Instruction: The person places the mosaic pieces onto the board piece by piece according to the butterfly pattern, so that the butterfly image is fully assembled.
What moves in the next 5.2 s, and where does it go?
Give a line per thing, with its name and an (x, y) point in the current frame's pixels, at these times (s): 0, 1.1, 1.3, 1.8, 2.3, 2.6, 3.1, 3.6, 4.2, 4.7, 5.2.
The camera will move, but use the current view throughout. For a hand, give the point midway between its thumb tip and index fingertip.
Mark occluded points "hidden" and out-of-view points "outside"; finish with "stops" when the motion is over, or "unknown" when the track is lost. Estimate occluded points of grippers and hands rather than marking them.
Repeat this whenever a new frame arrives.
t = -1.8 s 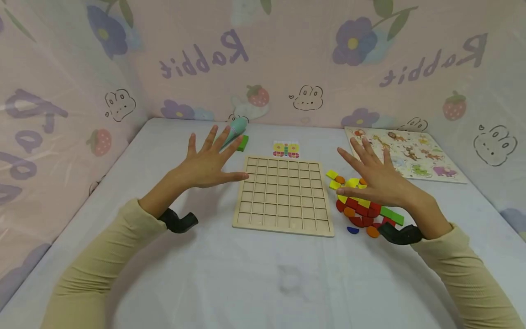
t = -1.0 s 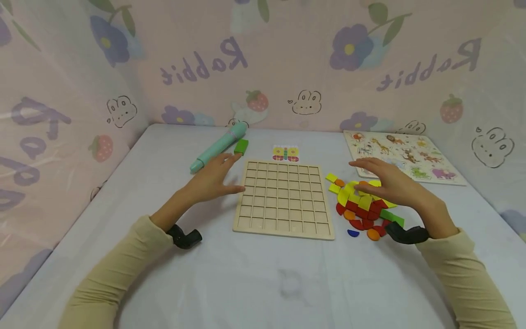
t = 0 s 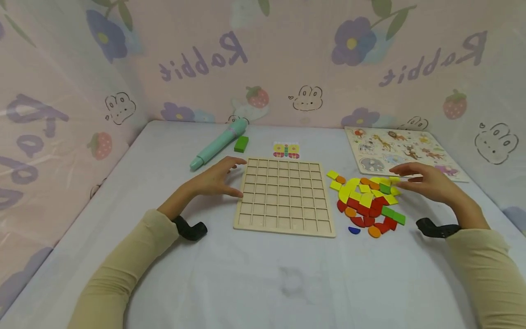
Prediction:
yellow rounded mosaic piece: (394, 191) (394, 191) (394, 191) (397, 192) (394, 182) (364, 169) (301, 160) (254, 165) (251, 171) stops
right hand: (398, 179) (397, 192) (398, 192) (401, 194) (398, 184) (368, 171) (303, 161) (256, 166) (252, 171) (253, 169) (310, 161)

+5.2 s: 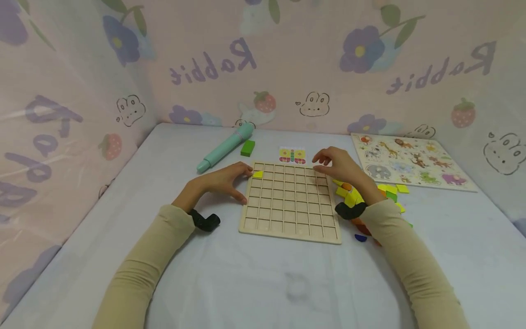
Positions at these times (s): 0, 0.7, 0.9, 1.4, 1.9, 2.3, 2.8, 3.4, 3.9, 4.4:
yellow square mosaic piece: (338, 181) (338, 179) (339, 179) (316, 165) (274, 168) (270, 174) stops
right hand: (317, 166) (343, 181) (344, 182) (320, 167) (278, 169) (273, 175) (270, 175) (301, 167) (355, 182) (362, 188)

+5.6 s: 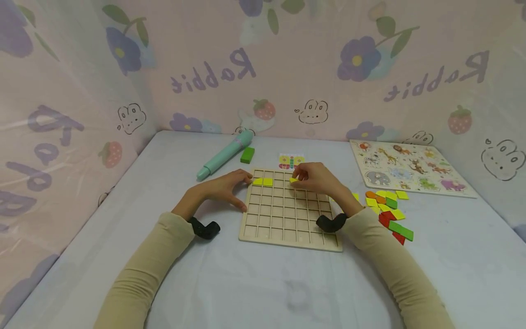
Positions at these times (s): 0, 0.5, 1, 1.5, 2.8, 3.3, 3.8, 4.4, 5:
yellow wedge mosaic piece: (293, 180) (278, 181) stops
orange round mosaic piece: (346, 192) (346, 192) (346, 192) hidden (341, 188) (306, 170) (291, 182) stops
right hand: (296, 182) (280, 184) (280, 183) (290, 180) (342, 188) (307, 172) (290, 183) (290, 185) (325, 180)

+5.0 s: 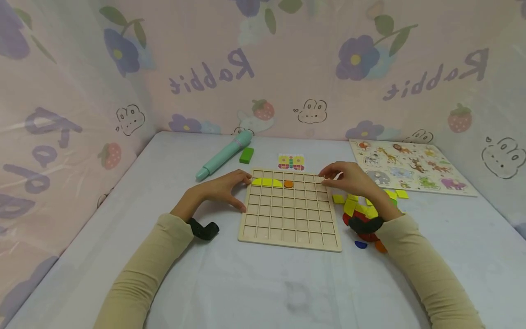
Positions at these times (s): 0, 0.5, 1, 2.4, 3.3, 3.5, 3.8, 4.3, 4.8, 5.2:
yellow wedge mosaic piece: hidden hidden (381, 193) (328, 176) (300, 186) stops
right hand: (325, 180) (372, 186) (383, 194) (332, 179) (302, 186) (302, 187) (303, 187) (326, 184) (340, 199) (341, 199)

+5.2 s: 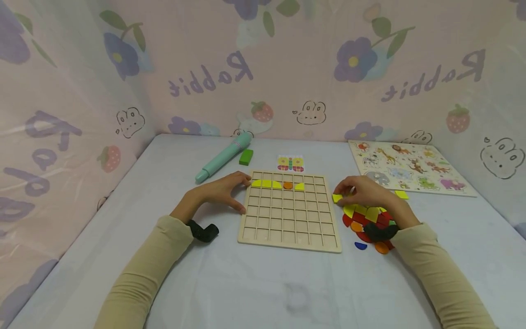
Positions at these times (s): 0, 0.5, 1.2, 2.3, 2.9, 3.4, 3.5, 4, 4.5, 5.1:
yellow square mosaic piece: (337, 197) (316, 183) (311, 187) stops
right hand: (340, 200) (319, 184) (313, 188) (322, 178) (381, 186) (392, 199) (390, 202) (383, 209) (384, 207) (383, 204)

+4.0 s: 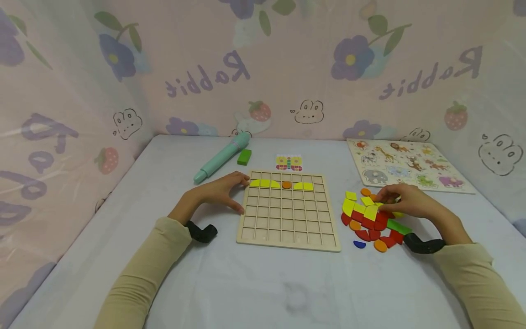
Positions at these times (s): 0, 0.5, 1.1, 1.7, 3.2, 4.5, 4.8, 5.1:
yellow rounded mosaic piece: (380, 205) (379, 201) (380, 197) (325, 184) (318, 188) (318, 188) (318, 188) hidden
yellow square mosaic piece: (351, 196) (351, 196) (351, 196) hidden hidden (349, 194) (345, 187) (309, 180)
right hand: (382, 208) (383, 205) (382, 202) (328, 186) (323, 186) (352, 195) (347, 189) (311, 183)

